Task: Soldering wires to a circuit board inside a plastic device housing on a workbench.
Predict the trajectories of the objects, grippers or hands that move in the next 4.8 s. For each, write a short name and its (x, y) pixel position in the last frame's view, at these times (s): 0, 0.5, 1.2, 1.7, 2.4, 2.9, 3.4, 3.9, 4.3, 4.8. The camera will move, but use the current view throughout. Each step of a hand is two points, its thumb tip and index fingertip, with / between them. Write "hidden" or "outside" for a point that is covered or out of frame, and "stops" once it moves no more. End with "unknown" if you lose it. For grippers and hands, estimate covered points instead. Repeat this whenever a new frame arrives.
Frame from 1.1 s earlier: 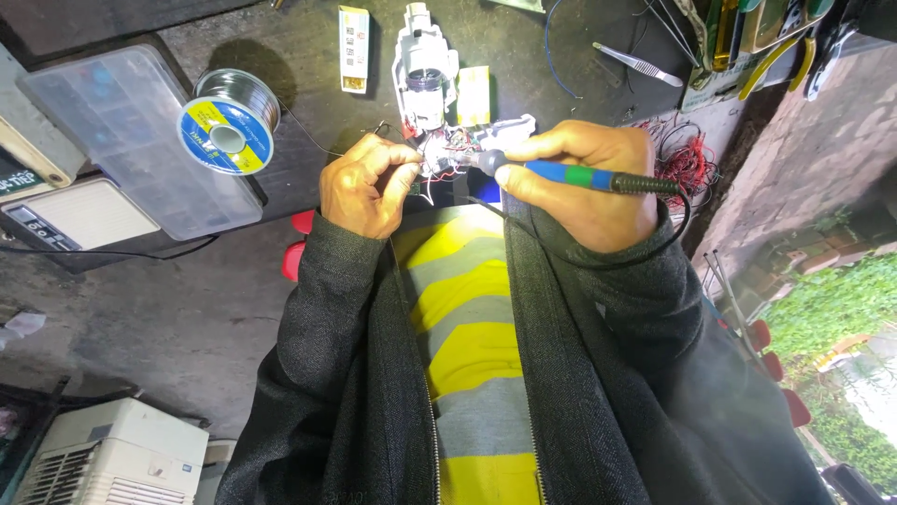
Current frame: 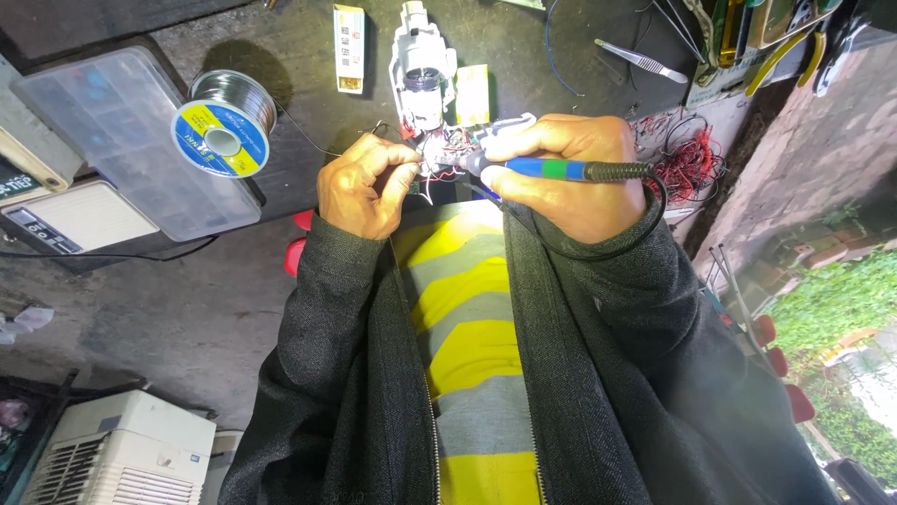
blue soldering iron: (516, 167) (515, 167) (597, 207) (620, 194) (640, 190) (649, 189) (641, 187) (622, 166) (610, 162) (565, 196)
strand of solder wire: (325, 150) (325, 148) (324, 146) (336, 129) (347, 116) (351, 115) (354, 114) (361, 117) (365, 134) (376, 202)
left hand: (411, 156)/(418, 156) (411, 156)/(420, 156) (413, 162)/(418, 159) (416, 157)/(420, 155) (417, 153)/(422, 148) (415, 153)/(421, 149) (418, 154)/(423, 149) (420, 156)/(423, 150) (421, 164)/(426, 162) (418, 179)/(426, 170)
right hand: (487, 170)/(490, 150) (491, 171)/(492, 151) (557, 207)/(578, 189) (609, 206)/(635, 190) (645, 202)/(661, 195) (657, 206)/(674, 196) (651, 210)/(667, 197) (631, 203)/(634, 188) (609, 201)/(616, 190) (557, 222)/(567, 212)

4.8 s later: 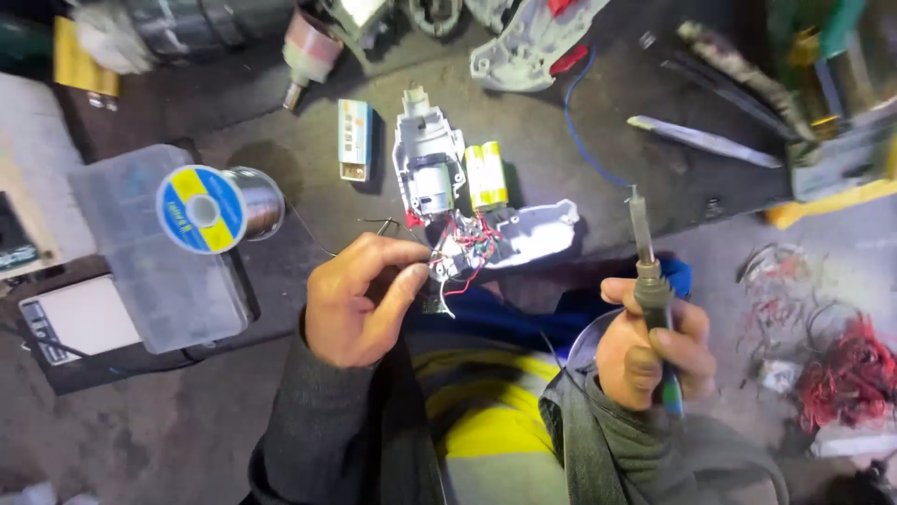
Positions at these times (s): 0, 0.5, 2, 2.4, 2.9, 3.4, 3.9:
blue soldering iron: (656, 311) (625, 191) (548, 178) (556, 184) (574, 187) (584, 199) (581, 196)
yellow battery pack: (485, 175) (485, 175) (525, 203) (529, 205) (540, 204) stops
small green circuit board with wires: hidden (432, 307) (432, 307) (432, 307) (435, 303) (420, 278) (406, 240)
strand of solder wire: (325, 250) (272, 290) (283, 258) (287, 258) (300, 258) (300, 258) hidden
left hand: (419, 264)/(429, 252) (405, 285)/(410, 265) (405, 276)/(410, 254) (407, 276)/(410, 253) (447, 304)/(422, 302) (422, 279)/(402, 265) (400, 250)/(384, 230)
right hand: (655, 354)/(667, 337) (569, 216)/(584, 229) (540, 220)/(532, 218) (547, 237)/(540, 225) (563, 239)/(554, 219) (565, 230)/(562, 239) (557, 226)/(557, 227)

